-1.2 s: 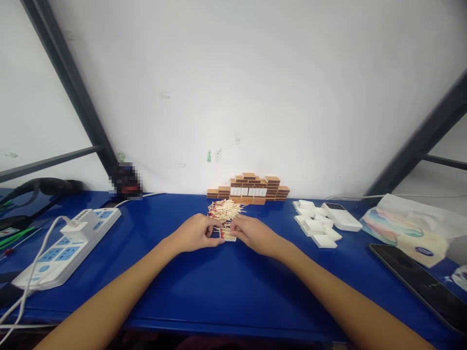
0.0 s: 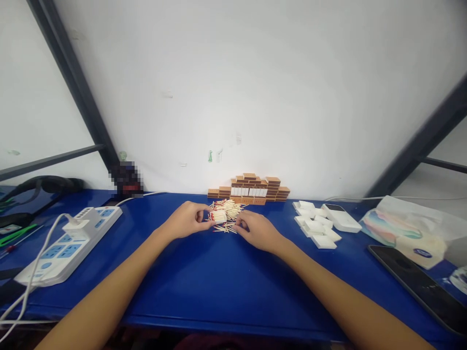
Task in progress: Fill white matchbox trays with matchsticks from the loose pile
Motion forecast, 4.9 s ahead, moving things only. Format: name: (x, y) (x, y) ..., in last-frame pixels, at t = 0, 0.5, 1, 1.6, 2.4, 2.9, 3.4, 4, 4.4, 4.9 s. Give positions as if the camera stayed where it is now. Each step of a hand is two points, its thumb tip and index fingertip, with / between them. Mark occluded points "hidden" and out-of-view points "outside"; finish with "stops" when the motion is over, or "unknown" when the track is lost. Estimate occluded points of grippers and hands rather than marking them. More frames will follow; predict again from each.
white matchbox tray with matches: (218, 217) (220, 220) (221, 221) (225, 227) (231, 235) (231, 234) (230, 233) (229, 225) stops
left hand: (215, 224)/(213, 216) (215, 227)/(215, 219) (216, 228)/(216, 220) (221, 234)/(220, 227) (227, 242)/(227, 233) (227, 242)/(227, 232) (227, 240)/(227, 232) (226, 231)/(226, 225) (227, 231)/(229, 222) (227, 233)/(230, 224)
right hand: (236, 227)/(240, 228) (239, 230)/(242, 232) (241, 230)/(243, 233) (243, 220)/(245, 225) (235, 230)/(237, 232) (233, 230)/(235, 231) (235, 229)/(236, 230) (240, 220)/(242, 225) (238, 222)/(240, 225) (235, 225)/(236, 226)

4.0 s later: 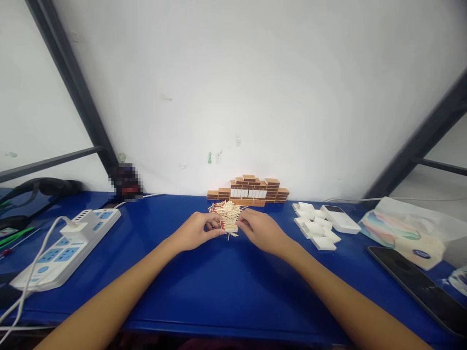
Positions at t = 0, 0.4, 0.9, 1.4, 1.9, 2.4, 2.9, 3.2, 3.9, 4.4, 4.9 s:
white matchbox tray with matches: (229, 227) (229, 227) (230, 229) (230, 232) (230, 232) (224, 216) (223, 217) (223, 217) (230, 226) stops
left hand: (226, 232)/(226, 227) (227, 232)/(228, 223) (227, 235)/(229, 226) (227, 238)/(230, 228) (228, 238)/(229, 231) (221, 223)/(220, 216) (222, 223)/(219, 216) (222, 224)/(219, 217) (228, 232)/(229, 224) stops
right hand: (239, 222)/(242, 227) (238, 223)/(240, 227) (235, 227)/(236, 227) (234, 230)/(236, 233) (236, 229)/(234, 232) (237, 231)/(239, 233) (234, 232)/(236, 234) (241, 224)/(244, 224) (235, 224)/(236, 225) stops

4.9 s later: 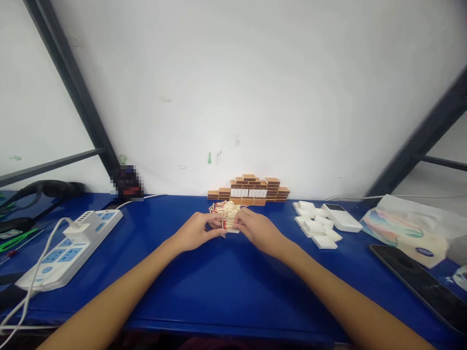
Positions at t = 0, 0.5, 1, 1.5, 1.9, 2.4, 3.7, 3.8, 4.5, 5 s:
white matchbox tray with matches: (231, 227) (231, 227) (232, 227) (230, 225) (230, 226) (231, 226) (226, 216) (225, 218) (227, 219) (230, 220)
left hand: (228, 232)/(229, 224) (228, 233)/(230, 224) (229, 232)/(231, 224) (226, 230)/(228, 221) (227, 231)/(229, 222) (228, 231)/(230, 221) (223, 222)/(220, 217) (223, 223)/(220, 218) (225, 225)/(225, 220) (225, 225)/(225, 216)
right hand: (235, 225)/(237, 227) (235, 223)/(237, 226) (235, 221)/(238, 225) (239, 224)/(242, 228) (238, 226)/(241, 228) (236, 225)/(240, 230) (239, 232)/(239, 234) (239, 230)/(239, 233) (241, 207)/(241, 210) (235, 212)/(235, 211)

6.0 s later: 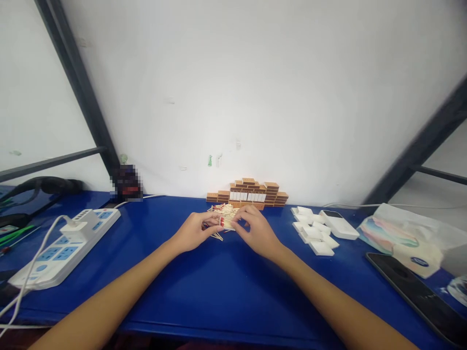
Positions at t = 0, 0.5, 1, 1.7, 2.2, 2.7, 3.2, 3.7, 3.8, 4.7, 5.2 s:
white matchbox tray with matches: (228, 223) (220, 216) (223, 219) (226, 222) (227, 223) (226, 223) (230, 220) (237, 244) stops
orange matchbox sleeve: (271, 184) (271, 184) (271, 184) (271, 184) (271, 184) (271, 184) (271, 184) (268, 184) (267, 182) (241, 203) (227, 214)
left hand: (223, 227)/(224, 217) (214, 220)/(216, 209) (219, 224)/(221, 215) (222, 225)/(224, 220) (222, 225)/(224, 219) (221, 226)/(223, 218) (226, 225)/(225, 216) (232, 247)/(234, 234) (230, 246)/(233, 231) (222, 226)/(222, 207) (221, 221)/(221, 211)
right hand: (233, 222)/(232, 224) (234, 228)/(236, 229) (240, 215)/(241, 218) (232, 221)/(231, 218) (229, 230)/(223, 218) (228, 233)/(225, 218) (255, 193)/(259, 193) (271, 183)/(276, 187) (272, 182)/(275, 187) (248, 202)/(251, 207) (230, 218)/(236, 222)

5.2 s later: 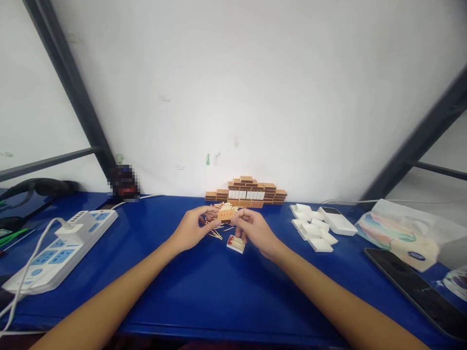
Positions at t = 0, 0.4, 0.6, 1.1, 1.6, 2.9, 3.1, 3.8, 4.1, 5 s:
white matchbox tray with matches: (236, 244) (236, 244) (236, 244) (234, 232) (235, 226) (236, 224) (236, 220) (234, 219) hidden hidden
orange matchbox sleeve: (227, 214) (225, 214) (218, 209) (217, 215) (218, 216) (219, 224) (220, 221) (222, 220) (225, 216) (224, 214)
left hand: (221, 220)/(220, 210) (221, 222)/(220, 210) (215, 216)/(214, 205) (216, 222)/(215, 212) (215, 223)/(216, 212) (214, 230)/(217, 216) (215, 229)/(217, 216) (218, 219)/(218, 214) (220, 219)/(220, 215) (217, 215)/(220, 205)
right hand: (230, 218)/(236, 222) (230, 215)/(234, 221) (234, 257)/(240, 234) (239, 241)/(238, 231) (240, 232)/(234, 219) (241, 231)/(236, 217) (239, 227)/(237, 216) (233, 227)/(232, 213) (226, 227)/(224, 208) (219, 234)/(217, 215)

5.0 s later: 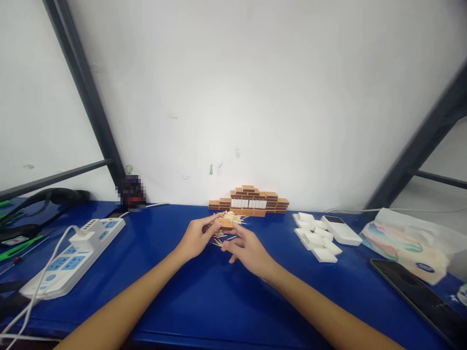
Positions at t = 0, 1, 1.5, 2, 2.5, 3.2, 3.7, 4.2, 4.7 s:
orange matchbox sleeve: (226, 223) (207, 201) (210, 199) (214, 200) stops
empty white matchbox tray: (314, 239) (314, 239) (314, 239) (314, 239) (314, 239) (314, 239) (307, 236) (250, 248) (215, 259)
left hand: (220, 224)/(223, 214) (209, 205)/(208, 198) (212, 204)/(210, 201) (212, 202)/(209, 201) (211, 203)/(209, 201) (208, 224)/(207, 224) (210, 229)/(211, 229) (223, 247)/(222, 241) (214, 268)/(215, 258)
right hand: (222, 243)/(220, 224) (240, 233)/(237, 220) (245, 234)/(243, 233) (243, 233)/(243, 235) (250, 226)/(249, 227) (307, 232)/(317, 232) (299, 236)/(308, 233) (245, 244)/(253, 242) (225, 244)/(229, 247)

